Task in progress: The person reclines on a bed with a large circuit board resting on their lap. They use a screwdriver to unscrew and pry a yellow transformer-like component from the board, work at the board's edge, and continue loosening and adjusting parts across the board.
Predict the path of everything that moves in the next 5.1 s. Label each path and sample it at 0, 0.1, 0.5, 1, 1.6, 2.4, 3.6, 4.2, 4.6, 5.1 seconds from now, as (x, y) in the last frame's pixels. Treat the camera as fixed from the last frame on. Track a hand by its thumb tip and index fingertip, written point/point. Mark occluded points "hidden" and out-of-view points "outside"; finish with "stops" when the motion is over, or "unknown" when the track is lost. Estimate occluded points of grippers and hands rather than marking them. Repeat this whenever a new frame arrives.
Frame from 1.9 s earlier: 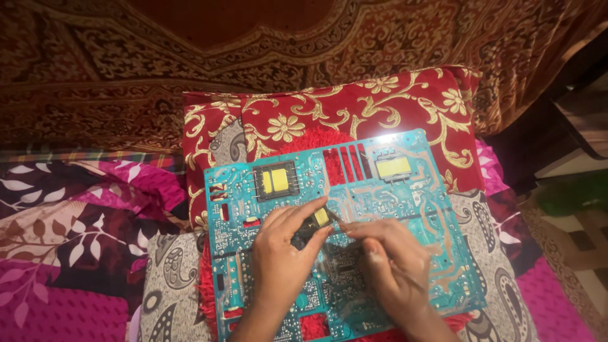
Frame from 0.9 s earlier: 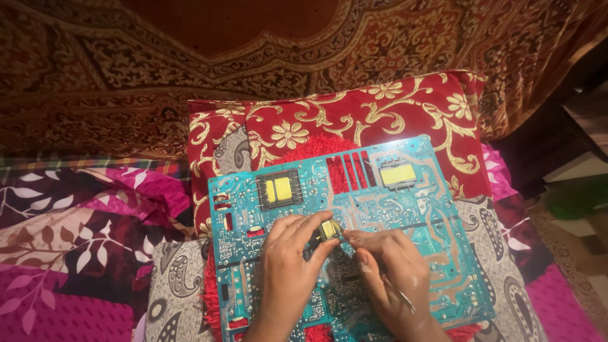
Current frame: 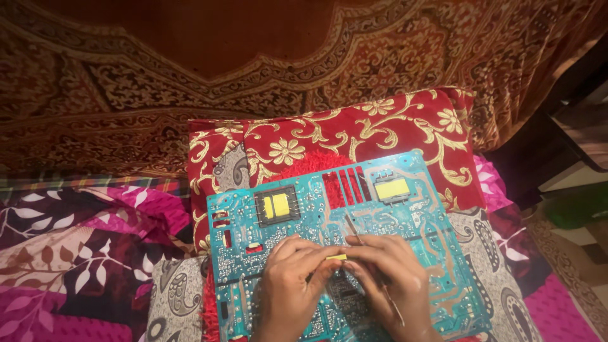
thin metal screwdriver: (375, 270) (380, 270) (397, 270) (405, 264) (395, 266) (379, 290) (392, 275) (389, 281) (387, 281) (376, 301)
small yellow and black transformer: (335, 258) (339, 256) (355, 253) (364, 248) (354, 252) (330, 253) (313, 236) (313, 234) (311, 234) (310, 240)
left hand: (339, 262)/(337, 246) (341, 261)/(343, 239) (347, 254)/(344, 231) (354, 261)/(351, 232) (354, 267)/(344, 231) (338, 271)/(324, 238) (322, 250)/(306, 222) (323, 247)/(307, 221) (320, 248)/(304, 222) (315, 253)/(303, 226)
right hand: (347, 264)/(349, 246) (353, 263)/(356, 250) (372, 266)/(369, 251) (382, 250)/(379, 246) (371, 252)/(369, 246) (347, 269)/(347, 253) (351, 268)/(351, 242) (347, 262)/(347, 243) (347, 263)/(345, 244) (335, 272)/(331, 251)

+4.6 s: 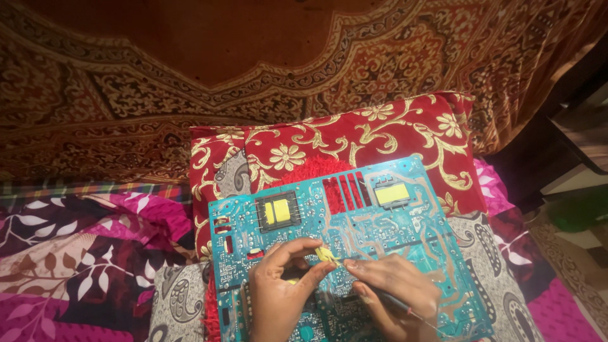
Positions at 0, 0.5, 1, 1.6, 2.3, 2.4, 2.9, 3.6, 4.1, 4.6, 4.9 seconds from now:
thin metal screwdriver: (391, 299) (383, 317) outside outside outside outside outside outside outside (389, 335) (386, 334)
small yellow and black transformer: (324, 255) (322, 259) (355, 296) (332, 327) outside outside outside outside outside outside outside
left hand: (332, 267)/(317, 243) (327, 271)/(315, 246) (358, 308)/(349, 281) (339, 338)/(333, 309) outside outside outside outside/(310, 336) outside/(314, 341) outside/(312, 330) outside/(314, 330)
right hand: (356, 282)/(355, 266) (346, 290)/(343, 272) (382, 331)/(382, 314) outside/(359, 333) outside outside outside outside/(360, 338) outside (366, 341)/(359, 315) outside/(358, 322)

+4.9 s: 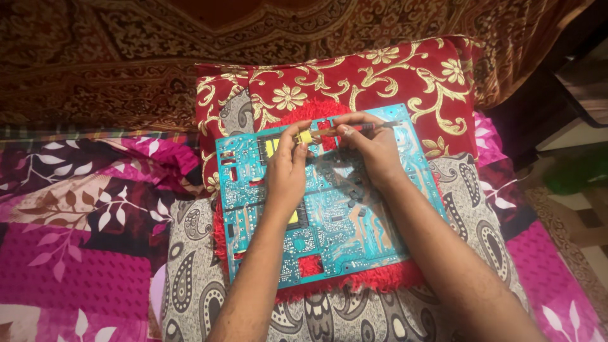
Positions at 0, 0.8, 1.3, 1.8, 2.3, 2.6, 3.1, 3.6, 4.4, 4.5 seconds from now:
thin metal screwdriver: (357, 128) (355, 118) (355, 117) (352, 115) (352, 111) (374, 94) (370, 174) (378, 193) (387, 187) (387, 188)
small yellow and black transformer: (304, 138) (304, 130) (303, 128) (300, 130) (287, 122) (292, 128) (301, 139) (301, 141) (338, 170) (335, 168)
left hand: (303, 144)/(307, 123) (306, 134)/(307, 114) (302, 129)/(304, 109) (314, 131)/(307, 109) (296, 121)/(290, 102) (303, 128)/(312, 111) (308, 138)/(310, 107) (309, 135)/(308, 104) (343, 171)/(344, 146) (330, 168)/(344, 142)
right hand: (341, 131)/(339, 124) (340, 118)/(335, 115) (340, 116)/(337, 114) (339, 117)/(333, 113) (345, 106)/(337, 106) (374, 83)/(361, 85) (358, 170)/(358, 156) (359, 194)/(352, 184) (365, 192)/(365, 184) (365, 190)/(367, 181)

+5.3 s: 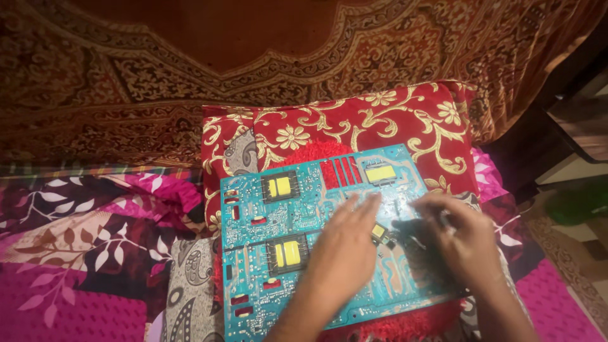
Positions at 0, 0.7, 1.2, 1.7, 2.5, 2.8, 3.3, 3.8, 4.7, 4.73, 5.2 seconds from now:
thin metal screwdriver: (447, 224) (409, 148) (400, 152) (395, 146) (395, 153) stops
large teal circuit board: (334, 237) (333, 235) (334, 234) (336, 235) (336, 233) (336, 231) (336, 231) (335, 231) (331, 226) stops
left hand: (366, 241)/(374, 196) (380, 187)/(359, 147) (383, 193)/(359, 148) (382, 192)/(358, 147) (383, 192)/(355, 146) (382, 192)/(354, 147) (381, 191)/(354, 145) (379, 191)/(354, 146) (375, 189)/(352, 141) stops
right hand: (420, 216)/(417, 202) (412, 140)/(400, 149) (400, 145)/(394, 151) (392, 136)/(388, 138) (404, 153)/(396, 149) (400, 154)/(391, 151) (396, 157)/(390, 153) (392, 156)/(389, 155) (396, 145)/(400, 158) stops

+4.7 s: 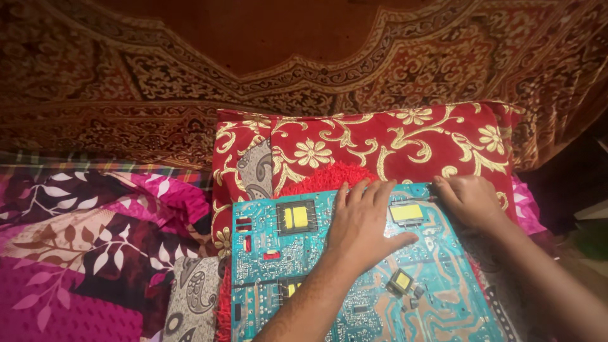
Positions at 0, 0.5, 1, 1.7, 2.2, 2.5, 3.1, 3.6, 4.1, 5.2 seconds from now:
thin metal screwdriver: (432, 190) (434, 190) hidden hidden (419, 189) (417, 195) (429, 192) (450, 199) (427, 192) (424, 205)
large teal circuit board: (357, 276) (355, 279) (353, 279) (352, 278) (353, 277) (353, 277) (350, 280) (351, 284) (348, 283) (348, 290)
right hand: (436, 182)/(438, 194) (438, 182)/(439, 192) (439, 173)/(449, 183) (420, 173)/(440, 179) (421, 171)/(428, 170) (425, 172)/(427, 172) (440, 176)/(444, 174) (457, 207)/(451, 197) (446, 200)/(429, 190) (431, 210)/(429, 207)

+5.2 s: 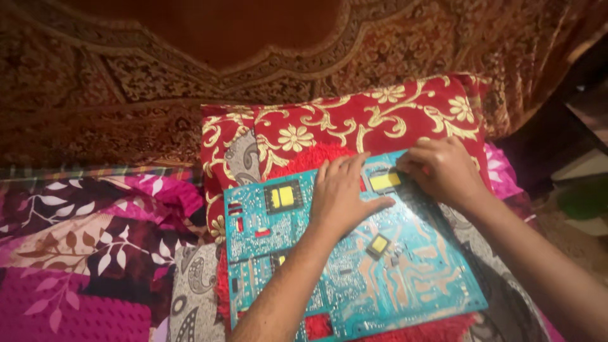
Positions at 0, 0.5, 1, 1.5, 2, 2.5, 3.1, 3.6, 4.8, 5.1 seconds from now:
thin metal screwdriver: (399, 166) (391, 175) (387, 164) (394, 173) (397, 169) (399, 165) (402, 159) (391, 163) (419, 173) (414, 172)
large teal circuit board: (339, 244) (337, 253) (336, 250) (337, 249) (335, 249) (335, 243) (331, 242) (330, 237) stops
left hand: (392, 203)/(365, 152) (394, 212)/(367, 158) (392, 213)/(365, 158) (390, 210)/(365, 154) (390, 209)/(361, 151) (388, 205)/(363, 148) (383, 204)/(360, 145) (380, 201)/(356, 141) (383, 197)/(359, 141) (383, 196)/(358, 139)
right hand: (405, 170)/(404, 167) (393, 169)/(397, 162) (384, 150)/(388, 143) (390, 144)/(386, 145) (398, 162)/(411, 155) (402, 162)/(399, 154) (396, 167)/(396, 159) (394, 160)/(404, 165) (433, 177)/(421, 166) (435, 178)/(418, 162)

